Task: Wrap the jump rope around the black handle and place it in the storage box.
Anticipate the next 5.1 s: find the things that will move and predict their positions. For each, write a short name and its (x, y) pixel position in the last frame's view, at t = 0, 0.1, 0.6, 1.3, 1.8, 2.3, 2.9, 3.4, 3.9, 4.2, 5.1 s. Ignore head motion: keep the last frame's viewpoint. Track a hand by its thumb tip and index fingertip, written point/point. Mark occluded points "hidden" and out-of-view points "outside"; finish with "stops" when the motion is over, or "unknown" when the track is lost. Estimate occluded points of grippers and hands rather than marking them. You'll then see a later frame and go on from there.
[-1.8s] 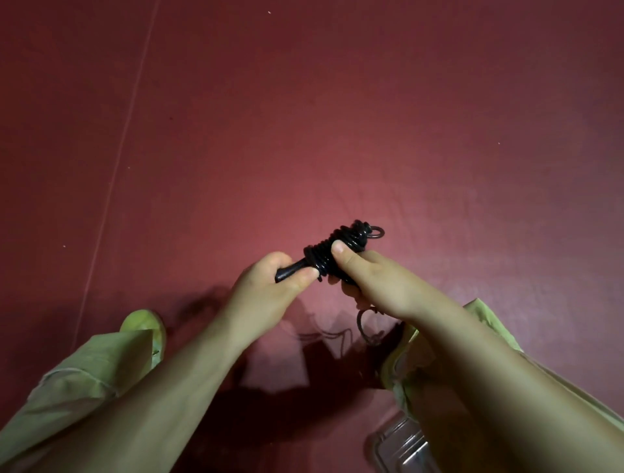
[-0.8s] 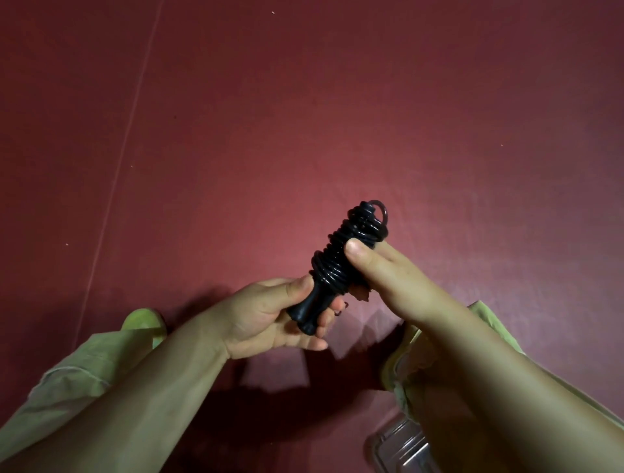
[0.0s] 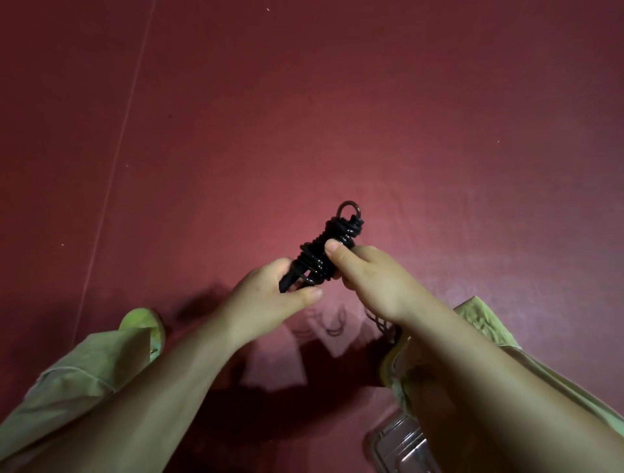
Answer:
black jump rope: (322, 252) (330, 248) (323, 253) (329, 251) (329, 256) (322, 258) (341, 260) (327, 256) (327, 252) (321, 257) (341, 263)
left hand: (324, 291)/(308, 283) (309, 266)/(327, 282) (302, 251)/(319, 297) (321, 272)/(292, 284) (307, 253)/(338, 313) (305, 267)/(302, 304) (325, 284)/(362, 314) (325, 285)/(320, 292) (290, 245)/(330, 303) (309, 254)/(317, 299) (327, 269)/(341, 318)
right hand: (325, 238)/(333, 278) (333, 228)/(348, 266) (330, 230)/(323, 282) (326, 233)/(333, 271) (334, 243)/(332, 268) (322, 239)/(324, 284) (341, 237)/(319, 262) (322, 224)/(334, 270) (336, 225)/(339, 265) (326, 229)/(323, 277) (335, 234)/(317, 264)

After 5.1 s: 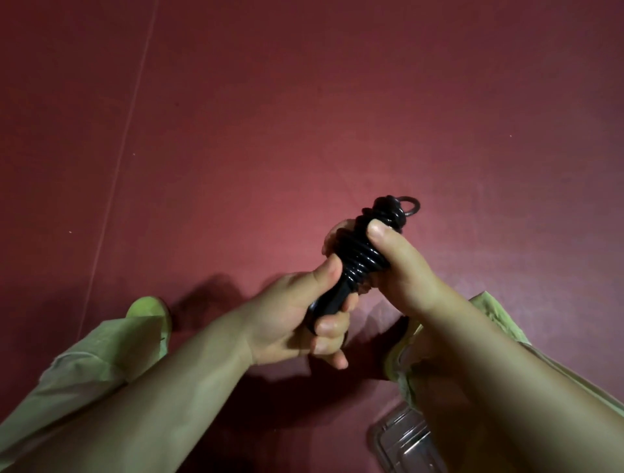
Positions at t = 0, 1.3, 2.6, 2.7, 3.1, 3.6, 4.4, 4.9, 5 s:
black jump rope: (358, 255) (335, 246) (339, 253) (343, 266) (343, 263) (320, 259) (324, 254) (304, 238) (304, 237)
left hand: (346, 260)/(357, 311) (332, 265)/(318, 280) (328, 258)/(324, 290) (335, 270)/(349, 312) (333, 266)/(346, 310) (329, 277)/(313, 286) (320, 259)/(331, 275) (301, 237)/(309, 248) (303, 239)/(308, 248)
right hand: (355, 224)/(330, 256) (347, 214)/(348, 266) (337, 217)/(347, 268) (344, 226)/(351, 266) (349, 228)/(341, 281) (332, 228)/(351, 280) (332, 255)/(317, 267) (340, 244)/(347, 256) (328, 250)/(341, 257)

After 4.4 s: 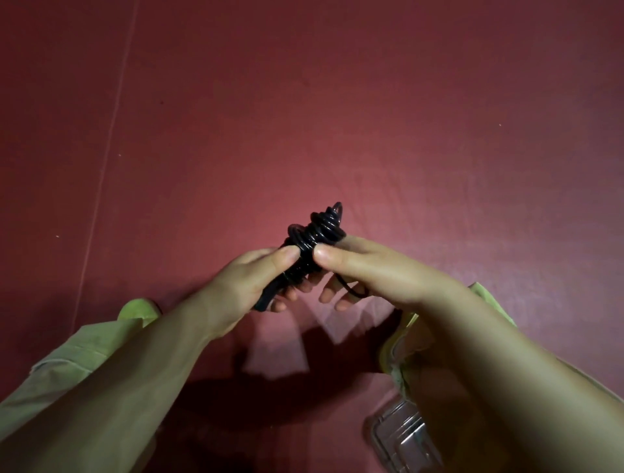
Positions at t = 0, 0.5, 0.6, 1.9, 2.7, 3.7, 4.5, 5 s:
black jump rope: (304, 249) (287, 233) (286, 233) (284, 255) (291, 265) (288, 295) (288, 285) (294, 295)
left hand: (300, 254)/(314, 270) (284, 233)/(292, 243) (286, 235)/(292, 244) (283, 214)/(308, 255) (311, 250)/(309, 253) (300, 266)/(322, 232) (294, 249)/(309, 238) (308, 260)/(317, 253)
right hand: (310, 249)/(297, 262) (323, 238)/(330, 250) (309, 244)/(324, 251) (341, 209)/(332, 208) (329, 218)/(329, 232) (319, 239)/(330, 254) (320, 237)/(319, 244) (310, 238)/(319, 254)

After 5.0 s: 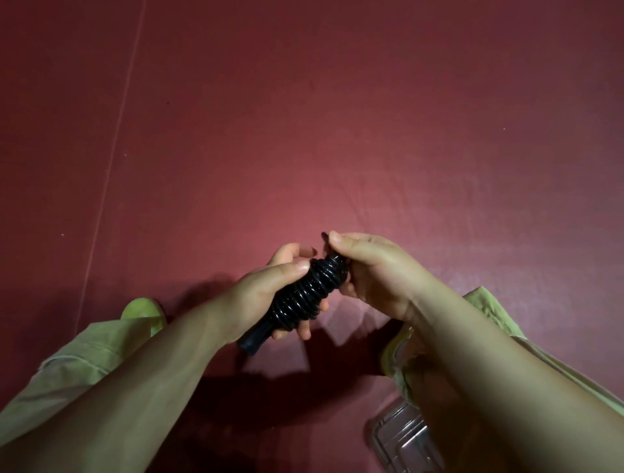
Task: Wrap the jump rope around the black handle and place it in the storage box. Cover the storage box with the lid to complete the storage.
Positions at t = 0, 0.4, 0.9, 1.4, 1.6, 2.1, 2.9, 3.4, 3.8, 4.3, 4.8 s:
black jump rope: (299, 297) (311, 300) (366, 311) outside outside outside outside stops
clear storage box with black latches: hidden hidden hidden (516, 436) (516, 436) (516, 436) (541, 445) (577, 430) stops
translucent box lid with handle: (406, 441) (406, 441) (406, 441) (406, 441) (406, 441) (406, 441) (406, 441) (406, 441) (402, 453) (401, 445) (462, 452)
left hand: (314, 263)/(323, 256) (327, 274)/(337, 270) (367, 289)/(369, 282) outside outside (587, 443)/(530, 416) (543, 452)/(490, 438) (559, 458)/(511, 415) (525, 458)/(475, 426) (503, 426)/(475, 413) (523, 405)/(492, 389)
right hand: (317, 241)/(326, 257) (342, 224)/(365, 243) (411, 209)/(411, 226) outside outside (584, 452)/(565, 467) outside outside outside outside outside

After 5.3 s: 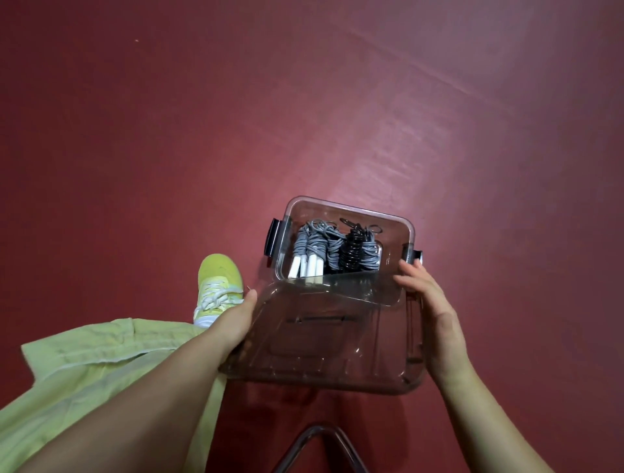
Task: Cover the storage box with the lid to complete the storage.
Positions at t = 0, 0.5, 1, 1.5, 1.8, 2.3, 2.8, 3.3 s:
translucent box lid with handle: (328, 335) (340, 267) (344, 273) (340, 270) (345, 260) stops
left hand: (252, 289)/(252, 314) (231, 206)/(264, 213) (274, 238)/(241, 221) (287, 243)/(289, 238) (292, 225)/(287, 212) (289, 225)/(269, 211) (285, 241)/(278, 253) (288, 240)/(276, 264)
right hand: (443, 293)/(392, 271) (457, 256)/(427, 283) (454, 209)/(426, 238) (400, 252)/(409, 243) (406, 247)/(413, 241) (401, 241)/(424, 239) (404, 257)/(404, 261) (384, 237)/(392, 252)

